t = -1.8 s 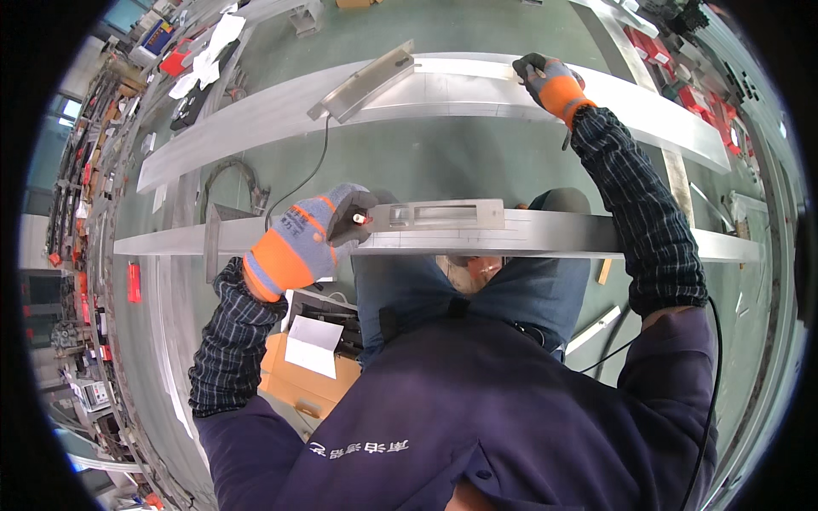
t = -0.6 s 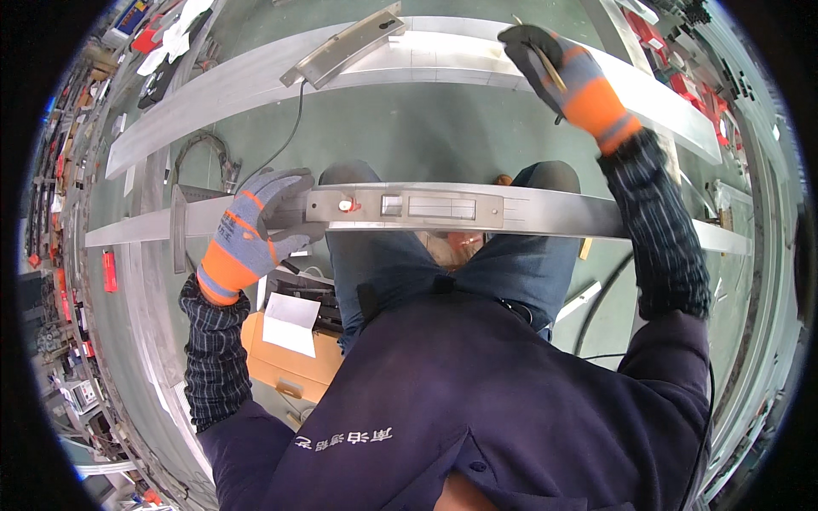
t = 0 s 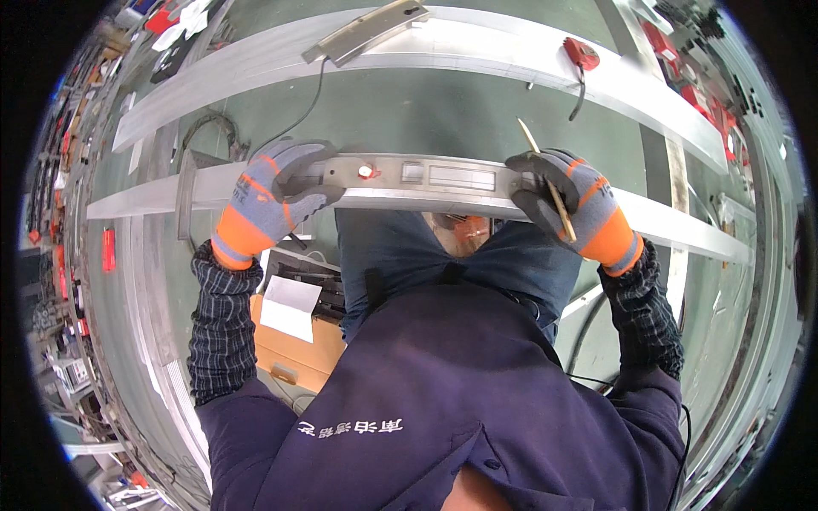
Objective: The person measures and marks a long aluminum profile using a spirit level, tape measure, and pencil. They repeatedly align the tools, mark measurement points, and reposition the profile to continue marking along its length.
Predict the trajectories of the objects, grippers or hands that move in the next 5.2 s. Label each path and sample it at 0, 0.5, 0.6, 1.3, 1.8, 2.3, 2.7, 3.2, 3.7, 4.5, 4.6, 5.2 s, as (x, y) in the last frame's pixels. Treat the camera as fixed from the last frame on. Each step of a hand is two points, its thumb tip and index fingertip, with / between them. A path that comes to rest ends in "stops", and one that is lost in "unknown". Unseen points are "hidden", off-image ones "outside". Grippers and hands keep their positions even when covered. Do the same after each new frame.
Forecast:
left hand: (320, 200)/(320, 149) (316, 202)/(318, 153) (315, 203)/(317, 154) (312, 205)/(316, 153) (321, 207)/(319, 150) (315, 204)/(322, 156) (312, 202)/(319, 156) (317, 202)/(319, 158) (308, 201)/(319, 152) stops

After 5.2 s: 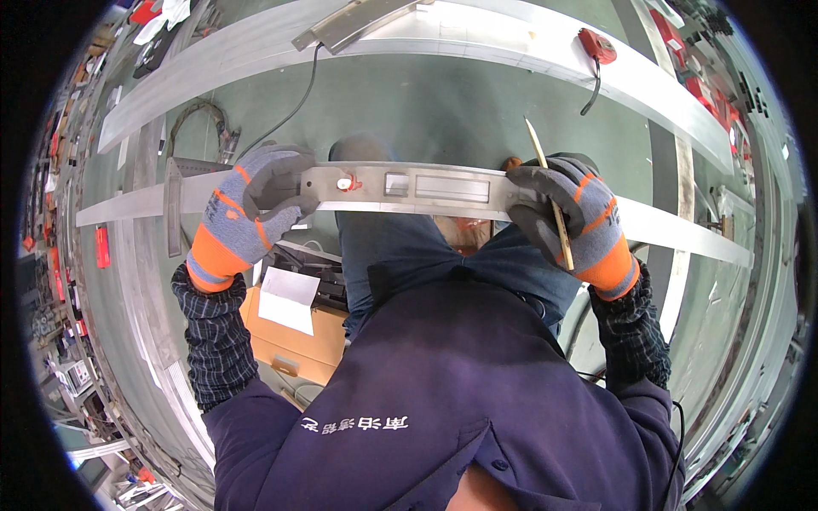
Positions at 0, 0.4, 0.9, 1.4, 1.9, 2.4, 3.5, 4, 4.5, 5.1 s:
metal lock strike plate: (406, 187) (403, 186) (387, 193) (389, 194) (386, 194) (387, 194) (396, 191) (411, 188) (412, 187) (415, 171)
wooden pencil: (552, 193) (552, 192) (579, 258) (397, 281) (396, 273) (391, 273) (470, 318) (542, 297) (550, 295) (554, 297)
left hand: (292, 210)/(300, 160) (298, 212)/(299, 156) (307, 209)/(306, 152) (312, 206)/(319, 155) (314, 206)/(321, 157) (315, 204)/(322, 155) (298, 207)/(309, 155) (299, 209)/(304, 159) (291, 208)/(301, 161) (287, 197)/(300, 163)
right hand: (520, 217)/(520, 182) (520, 215)/(520, 175) (542, 245)/(532, 201) (378, 285)/(347, 247) (377, 282)/(348, 235) (370, 281)/(347, 232) (449, 306)/(426, 281) (532, 262)/(516, 256) (540, 260)/(526, 253) (536, 259)/(526, 256)

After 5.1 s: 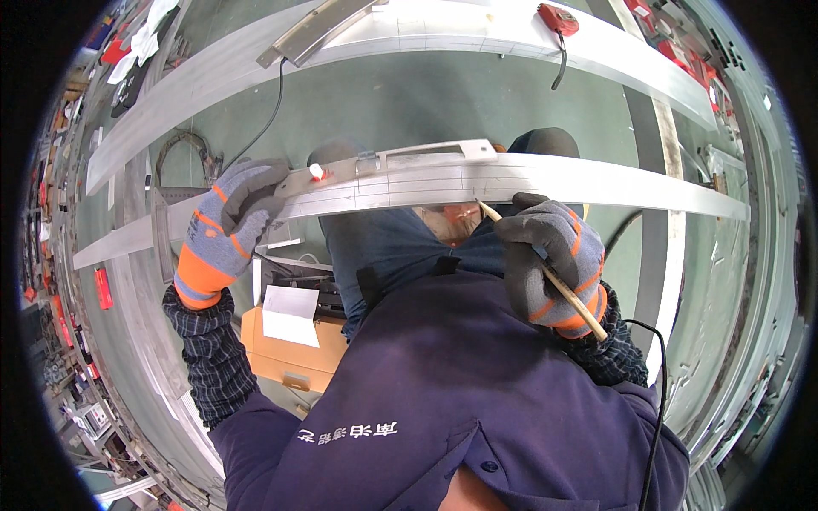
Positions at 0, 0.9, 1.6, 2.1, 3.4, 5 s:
metal lock strike plate: (383, 162) (351, 112) (612, 44) (584, 43) (615, 50) (615, 50)
wooden pencil: (544, 270) (475, 96) hidden hidden (574, 111) hidden
steel try square: (161, 230) (161, 230) (161, 243) (173, 236) (411, 139) (444, 110)
left hand: (266, 208)/(275, 174) (217, 156)/(229, 125) (159, 243)/(132, 225) (181, 248)/(158, 235) (373, 270)/(387, 209) (407, 231)/(414, 192)
right hand: (521, 234)/(508, 231) (447, 123)/(432, 54) (629, 56)/(637, 59) (597, 68)/(603, 59) (546, 111)/(544, 76) (456, 99)/(453, 89)

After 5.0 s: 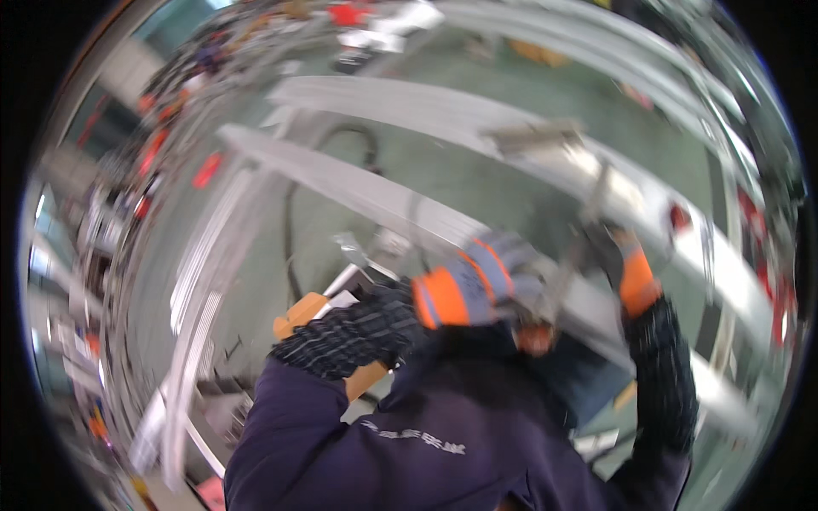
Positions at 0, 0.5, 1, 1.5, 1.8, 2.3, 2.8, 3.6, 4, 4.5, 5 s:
wooden pencil: hidden (614, 233) (618, 234) (622, 236) (622, 236) (637, 316) (600, 341) (631, 344) (621, 333) (580, 300) (521, 214)
steel try square: (575, 249) (568, 247) (572, 252) (573, 254) (574, 253) (574, 253) (576, 254) (565, 253) (526, 245) (474, 201) (454, 185)
left hand: (514, 310)/(535, 287) (497, 306)/(530, 283) (506, 311)/(536, 287) (508, 313)/(536, 290) (508, 313)/(534, 290) (505, 312)/(536, 291) (507, 313)/(536, 293) (502, 308)/(530, 280) (451, 307)/(471, 292) (410, 259)/(430, 253) (399, 257)/(407, 241)
right hand: (585, 246)/(586, 239) (576, 223)/(570, 235) (580, 225)/(574, 237) (583, 225)/(575, 236) (583, 224)/(576, 235) (626, 299)/(621, 278) (582, 331)/(589, 316) (615, 331)/(611, 324) (611, 320)/(605, 309) (565, 287)/(559, 270) (510, 225)/(495, 191)

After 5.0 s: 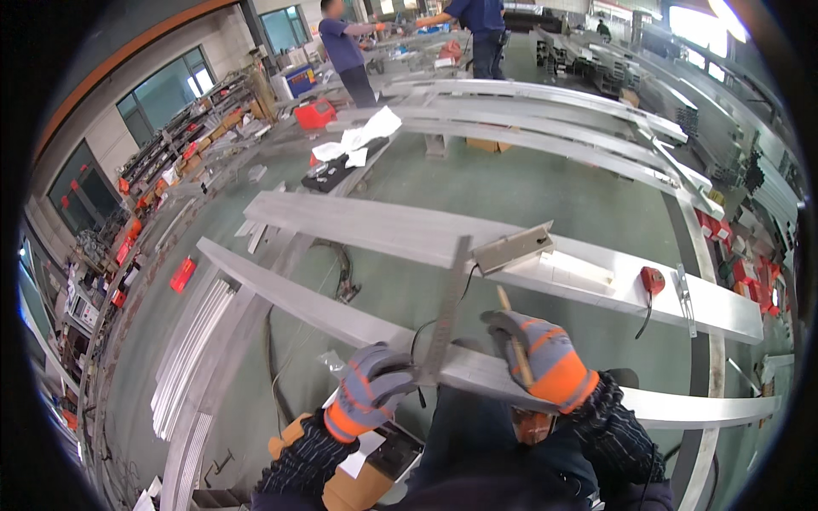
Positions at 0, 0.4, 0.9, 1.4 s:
wooden pencil: (515, 336) (433, 333) (420, 323) (412, 282)
steel try square: (446, 316) (363, 304) (372, 304) (387, 307)
black lock cable: (424, 326) (416, 334) (415, 328) (406, 280)
left hand: (401, 389)/(409, 377) (351, 402)/(346, 395) (362, 406)/(355, 392) (377, 404)/(370, 399)
right hand: (506, 347)/(488, 319) (443, 344)/(431, 332) (430, 339)/(417, 322) (404, 294)/(412, 281)

